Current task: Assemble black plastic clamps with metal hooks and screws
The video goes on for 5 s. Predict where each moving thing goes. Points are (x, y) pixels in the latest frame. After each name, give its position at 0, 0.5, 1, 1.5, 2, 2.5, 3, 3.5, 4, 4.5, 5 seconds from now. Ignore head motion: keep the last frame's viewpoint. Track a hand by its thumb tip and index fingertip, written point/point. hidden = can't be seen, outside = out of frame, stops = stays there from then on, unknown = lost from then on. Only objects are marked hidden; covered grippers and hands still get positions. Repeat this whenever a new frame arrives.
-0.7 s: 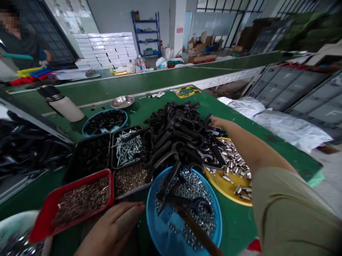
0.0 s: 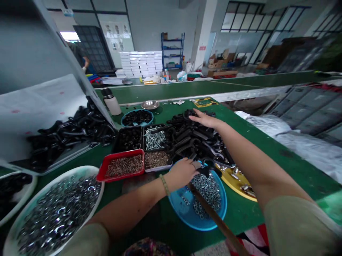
black plastic knob: hidden hidden hidden (117, 176) (115, 220) (116, 231) (124, 238) (153, 232) (186, 204) (203, 217) (198, 223)
silver screw: hidden hidden hidden (129, 179) (120, 207) (111, 237) (121, 226) (149, 222) (182, 194) (197, 205) (195, 208)
metal ring washer: hidden hidden hidden hidden hidden hidden hidden (149, 215) (184, 200) (190, 208) (197, 217)
left hand: (197, 172)/(197, 169) (142, 137)/(144, 137) (130, 142)/(132, 138) (115, 175)/(118, 170) (109, 235)/(119, 216) (92, 229)/(99, 221) (83, 206)/(85, 205) (146, 214)/(146, 193) (164, 201)/(166, 195) (180, 193)/(180, 195) (182, 198)/(184, 197)
right hand: (191, 116)/(192, 109) (159, 138)/(162, 139) (154, 142)/(155, 141) (124, 180)/(128, 178) (125, 226)/(127, 208) (113, 241)/(116, 227) (124, 241)/(120, 237) (156, 238)/(146, 221) (186, 206)/(185, 197) (204, 218)/(205, 210) (199, 226)/(198, 218)

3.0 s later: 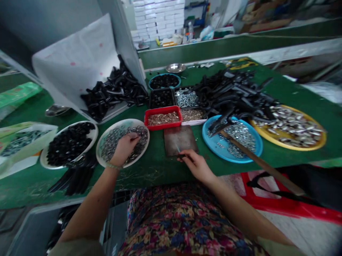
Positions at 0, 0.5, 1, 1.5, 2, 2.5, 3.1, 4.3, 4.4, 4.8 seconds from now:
black plastic knob: (182, 156) (207, 153) (232, 141) (250, 148) (245, 152) (244, 153) (235, 150) (206, 149) (203, 147) (186, 145)
silver screw: (178, 150) (202, 147) (227, 134) (244, 140) (243, 143) (242, 145) (235, 143) (199, 144) (195, 142) (179, 140)
metal ring washer: hidden (201, 144) (230, 138) (237, 143) (244, 148) (243, 150) hidden (203, 147) (200, 145) (183, 143)
small silver nut: hidden hidden hidden hidden hidden hidden (233, 140) (197, 143) (194, 142) (181, 141)
left hand: (143, 139)/(144, 140) (201, 141)/(195, 131) (207, 140)/(209, 138) (220, 138)/(219, 140) (222, 142)/(223, 141) (228, 139)/(225, 141) (234, 145)/(233, 135) (194, 144)/(196, 142) (187, 141)/(192, 138) (172, 130)/(178, 127)
right hand: (183, 158)/(178, 156) (209, 157)/(202, 146) (233, 141)/(229, 137) (253, 148)/(252, 144) (247, 153)/(244, 149) (247, 155)/(245, 151) (238, 154)/(235, 144) (207, 151)/(203, 147) (203, 148)/(200, 143) (187, 145)/(185, 143)

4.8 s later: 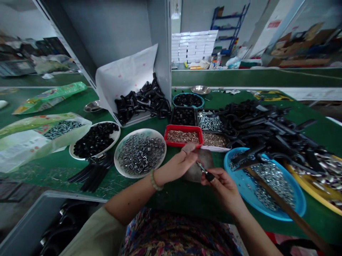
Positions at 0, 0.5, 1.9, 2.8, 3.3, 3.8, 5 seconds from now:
wooden-handled hammer: (282, 203) (282, 203) (282, 203) (282, 203) (282, 203) (282, 203) (225, 162)
black plastic knob: (209, 176) (218, 168) (217, 190) hidden hidden hidden hidden
silver screw: (201, 167) (211, 161) hidden hidden hidden hidden hidden
metal ring washer: (205, 172) (215, 165) hidden hidden hidden hidden hidden
small silver nut: (203, 169) (213, 163) hidden hidden hidden hidden hidden
black plastic clamp body: hidden hidden (204, 180) (196, 169) (196, 166) stops
small copper rivet: hidden hidden hidden hidden (197, 152) (199, 159) hidden
left hand: (199, 157)/(205, 154) (158, 110)/(160, 108) (216, 193)/(209, 171) (196, 172)/(201, 164) (195, 173)/(196, 157) (195, 173)/(195, 157) (195, 172)/(194, 153)
right hand: (211, 177)/(207, 173) (219, 170)/(217, 164) (220, 193)/(216, 181) (193, 136)/(193, 139) (199, 150)/(197, 150) (200, 159)/(200, 160) (216, 165)/(211, 157)

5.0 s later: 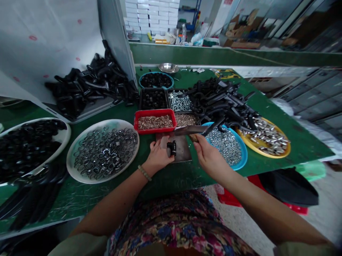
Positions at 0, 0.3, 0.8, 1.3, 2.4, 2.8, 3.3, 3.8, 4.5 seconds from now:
wooden-handled hammer: (197, 141) (220, 146) (242, 165) (242, 165) (242, 165) (242, 165) (242, 165) (242, 165) hidden
black plastic clamp body: (172, 148) (172, 149) (167, 135) (167, 136) (175, 147) (169, 149) (174, 155) (174, 161) (173, 149)
silver metal hook: hidden hidden hidden (197, 139) (180, 134) (173, 135) (175, 139) (181, 150) (178, 144)
black plastic clamp lever: hidden hidden hidden hidden hidden (213, 121) (194, 159) (196, 166) (174, 140)
left hand: (171, 154)/(169, 136) (173, 152)/(177, 144) (175, 133)/(168, 127) (176, 137)/(162, 127) (181, 140)/(182, 138) (175, 141)/(170, 141) (177, 143)/(178, 144) (181, 148)/(180, 149) (167, 144)/(173, 142)
right hand: (189, 143)/(184, 137) (210, 150)/(208, 142) (254, 136)/(253, 135) (200, 139)/(199, 135) (186, 136)/(182, 133) (208, 124)/(206, 121) (187, 133)/(186, 145) (183, 137)/(182, 148) (167, 122)/(166, 122)

